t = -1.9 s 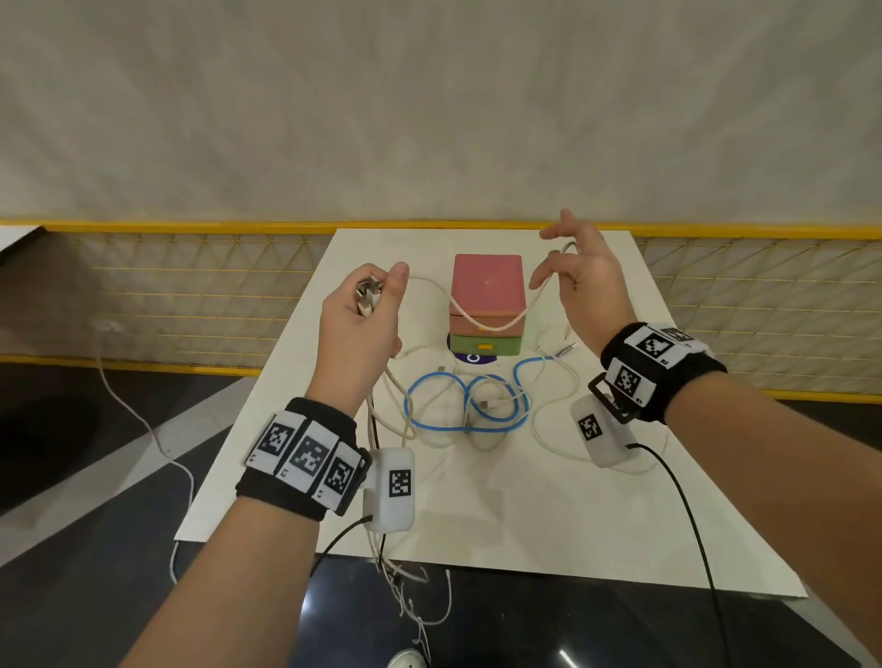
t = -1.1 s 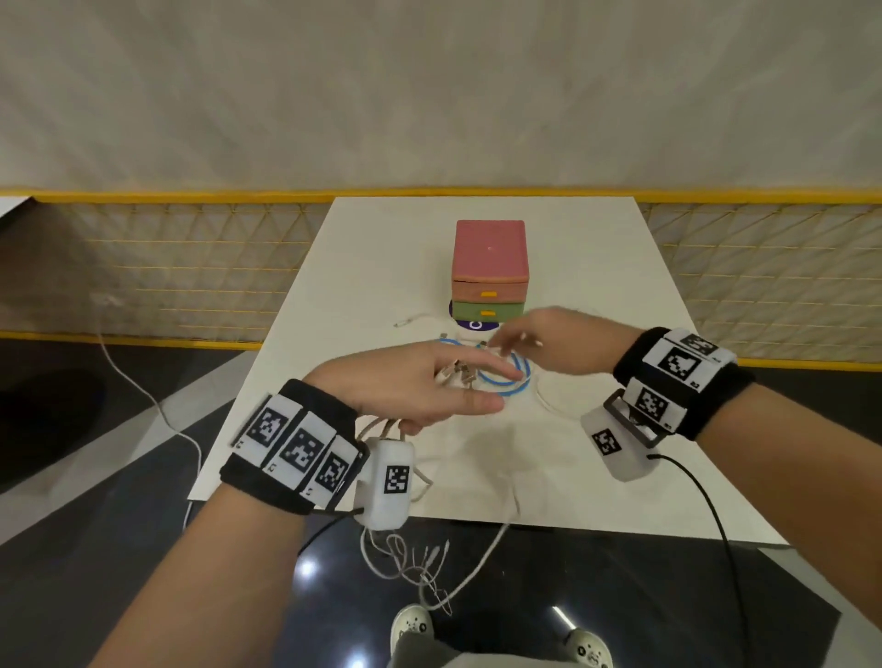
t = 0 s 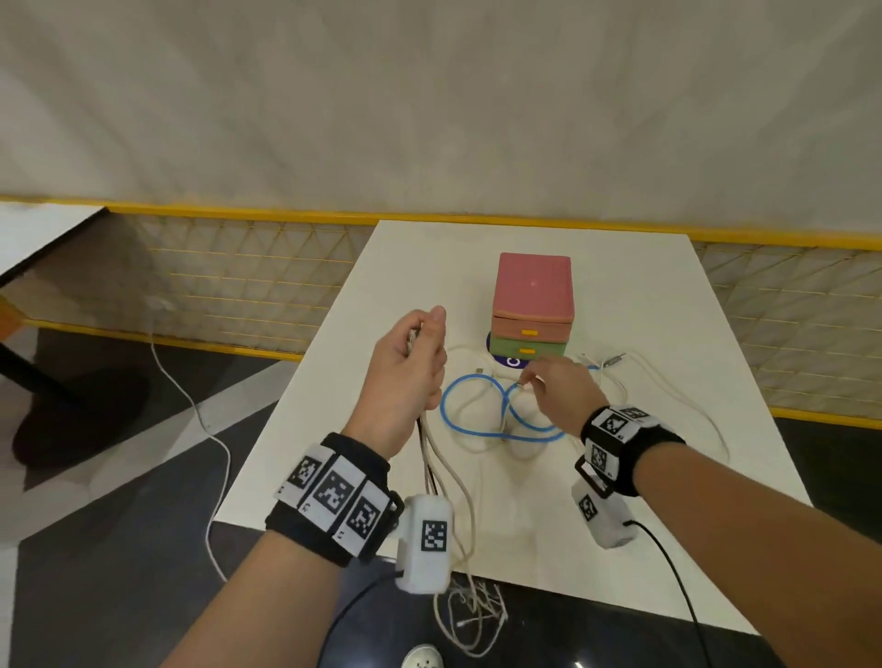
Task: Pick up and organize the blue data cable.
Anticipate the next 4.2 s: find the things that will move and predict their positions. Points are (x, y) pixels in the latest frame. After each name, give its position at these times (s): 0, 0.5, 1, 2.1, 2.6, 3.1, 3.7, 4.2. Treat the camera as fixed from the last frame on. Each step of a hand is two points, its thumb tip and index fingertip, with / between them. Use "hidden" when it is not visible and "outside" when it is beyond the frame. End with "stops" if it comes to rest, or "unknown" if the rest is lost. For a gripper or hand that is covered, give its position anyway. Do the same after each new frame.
bundle of data cables: (433, 461) (403, 445) (411, 441) (427, 399) (409, 389) (391, 381) (387, 505) (405, 542)
blue data cable: (499, 410) (479, 420) (501, 401) (501, 323) (511, 320) (511, 305) (488, 289) (503, 352)
left hand: (440, 310)/(433, 352) (419, 309)/(414, 343) (422, 299)/(419, 331) (501, 277)/(498, 278) (455, 253)/(450, 289) (414, 229)/(415, 240) (413, 230)/(400, 253) (487, 271)/(473, 285)
right hand: (537, 378)/(524, 383) (508, 406)/(498, 408) (497, 349)/(489, 347) (538, 297)/(535, 301) (561, 320)/(546, 316) (526, 325)/(520, 345) (550, 332)/(547, 345) (530, 303)/(534, 314)

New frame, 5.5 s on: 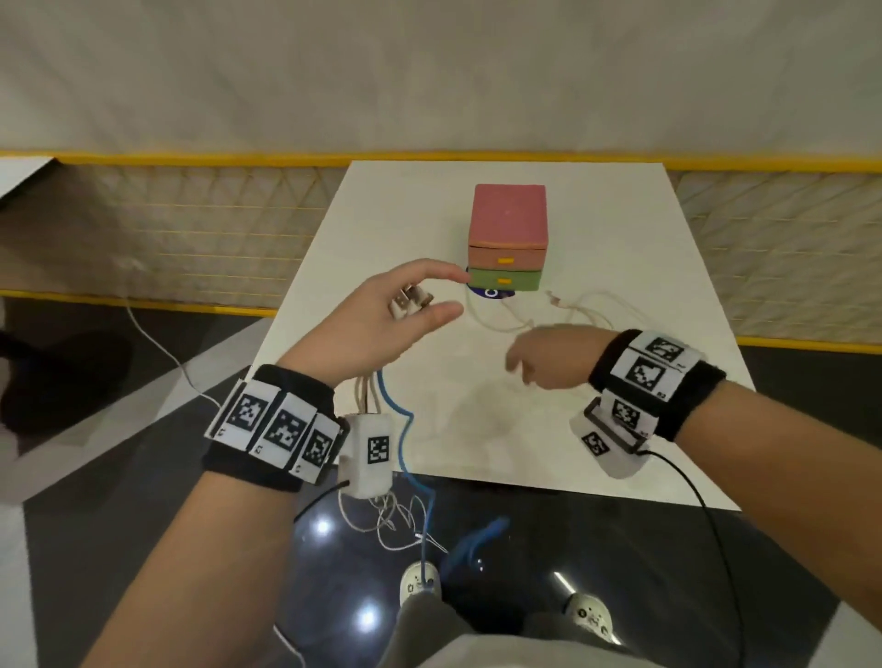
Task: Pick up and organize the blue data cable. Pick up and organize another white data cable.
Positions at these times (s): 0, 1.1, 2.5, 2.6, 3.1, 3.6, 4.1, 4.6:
bundle of data cables: (367, 397) (434, 356) (409, 345) (405, 340) (400, 341) (392, 367) (391, 370) (360, 376)
blue data cable: (408, 461) (442, 356) (435, 460) (431, 454) (413, 459) (410, 479) (412, 485) (389, 490)
white data cable: (499, 325) (499, 325) (519, 279) (511, 275) (508, 279) (469, 337) (473, 346) (473, 356)
left hand: (458, 302)/(467, 276) (455, 226)/(457, 247) (495, 242)/(481, 257) (454, 209)/(444, 239) (470, 207)/(453, 234) (481, 264)/(461, 278) (485, 275)/(475, 286) (455, 294)/(439, 301)
right hand: (535, 374)/(504, 362) (597, 328)/(601, 327) (487, 210)/(481, 233) (493, 204)/(492, 231) (474, 224)/(473, 256) (475, 275)/(469, 300) (490, 272)/(488, 297) (467, 448)/(452, 451)

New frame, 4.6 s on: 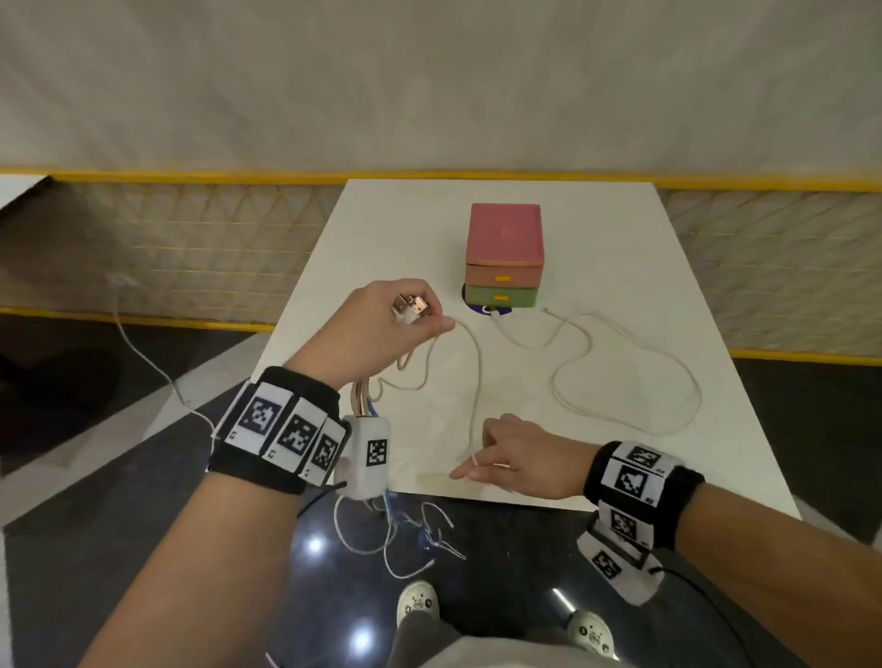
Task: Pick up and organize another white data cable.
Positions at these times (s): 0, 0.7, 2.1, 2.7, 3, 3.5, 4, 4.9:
bundle of data cables: (362, 399) (418, 423) (415, 431) (408, 415) (416, 401) (428, 397) (432, 399) (394, 402)
blue data cable: (393, 516) (428, 433) (424, 430) (432, 446) (425, 410) (434, 401) (460, 510) (398, 403)
white data cable: (477, 379) (539, 444) (477, 514) hidden hidden hidden hidden hidden
white data cable: (620, 372) (620, 372) (620, 372) (620, 372) (620, 372) (590, 330) (572, 364) (504, 358)
left hand: (458, 316)/(442, 323) (481, 320)/(480, 324) (458, 308)/(460, 314) (436, 283)/(411, 313) (432, 276)/(412, 313) (462, 281)/(455, 305) (542, 334)/(533, 331) (429, 258)/(428, 284)
right hand: (470, 470)/(454, 473) (471, 405)/(457, 334) (443, 472)/(402, 405) (522, 363)/(506, 354) (518, 362)/(514, 342) (470, 351)/(466, 346) (532, 363)/(545, 393) (491, 456)/(477, 434)

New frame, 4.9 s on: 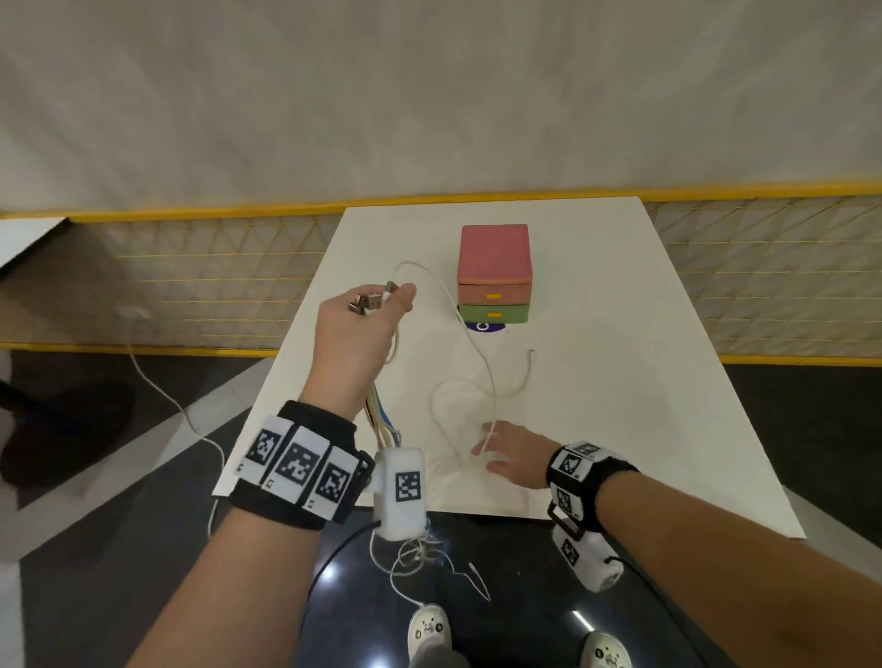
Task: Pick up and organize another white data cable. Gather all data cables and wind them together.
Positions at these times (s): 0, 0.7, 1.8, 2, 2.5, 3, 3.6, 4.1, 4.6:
bundle of data cables: (382, 417) (370, 436) (406, 436) (443, 420) (473, 444) (498, 404) (522, 400) (538, 419) (534, 406)
blue data cable: (386, 419) (377, 438) (412, 436) (449, 549) (468, 472) (495, 418) (509, 516) (528, 549) (531, 419)
white data cable: (485, 372) (450, 322) (444, 466) hidden hidden hidden hidden hidden hidden
left hand: (410, 282)/(410, 306) (409, 306)/(405, 332) (461, 318)/(458, 320) (477, 296)/(453, 296) (488, 284)/(499, 327) (496, 329)/(489, 315) (530, 258)/(538, 185) (599, 298)/(576, 303) (562, 254)/(536, 281)
right hand: (487, 469)/(473, 448) (431, 352)/(417, 388) (422, 410)/(419, 345) (407, 398)/(400, 375) (433, 365)/(441, 397) (471, 324)/(474, 351) (489, 309)/(519, 342) (503, 346)/(507, 331) (475, 371)/(481, 339)

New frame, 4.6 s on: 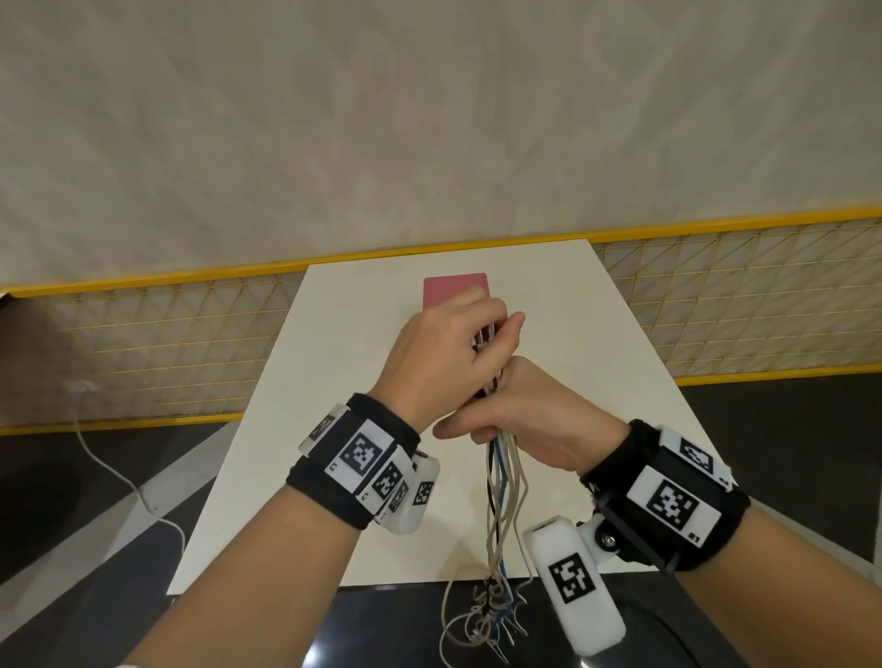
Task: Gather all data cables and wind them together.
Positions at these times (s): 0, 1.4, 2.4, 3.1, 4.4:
bundle of data cables: (503, 468) (482, 355) (426, 383) (427, 412) (417, 336)
blue data cable: (502, 482) (466, 328) (390, 294) (422, 385) (464, 360)
left hand: (514, 315)/(493, 341) (505, 314)/(499, 327) (424, 272)/(408, 323) (471, 402)/(434, 407) (405, 275)/(411, 290)
right hand: (442, 436)/(444, 403) (479, 374)/(491, 418) (417, 461)/(411, 403) (450, 388)/(472, 415) (477, 419)/(477, 425)

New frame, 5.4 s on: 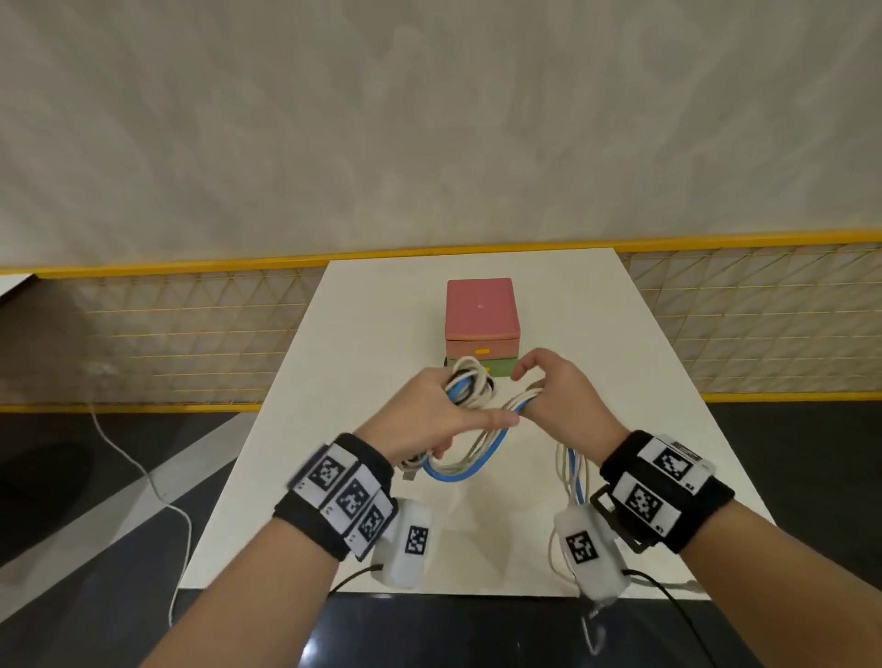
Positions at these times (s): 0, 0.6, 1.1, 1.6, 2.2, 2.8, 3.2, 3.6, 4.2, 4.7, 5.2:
bundle of data cables: (471, 420) (451, 377) (465, 377) (443, 345) (463, 415) (458, 409) (475, 379) (457, 375) (430, 361) (455, 409) (466, 400)
blue data cable: (475, 461) (485, 355) (454, 364) (465, 366) (458, 429) (457, 432) (478, 365) (437, 358) (419, 329) (457, 389) (464, 376)
left hand: (519, 417)/(485, 410) (468, 363)/(455, 385) (504, 363)/(484, 361) (466, 305)/(453, 310) (512, 403)/(497, 385) (478, 408)/(475, 403) (520, 377)/(485, 354) (488, 349)/(469, 348) (449, 335)/(448, 333) (487, 410)/(479, 378) (493, 395)/(484, 366)
right hand: (515, 403)/(515, 381) (540, 390)/(539, 414) (483, 422)/(489, 410) (455, 456)/(478, 355) (482, 418)/(466, 394) (503, 410)/(491, 387) (500, 385)/(481, 363) (476, 400)/(447, 363) (498, 419)/(486, 418) (500, 409)/(491, 424) (496, 387)/(485, 403)

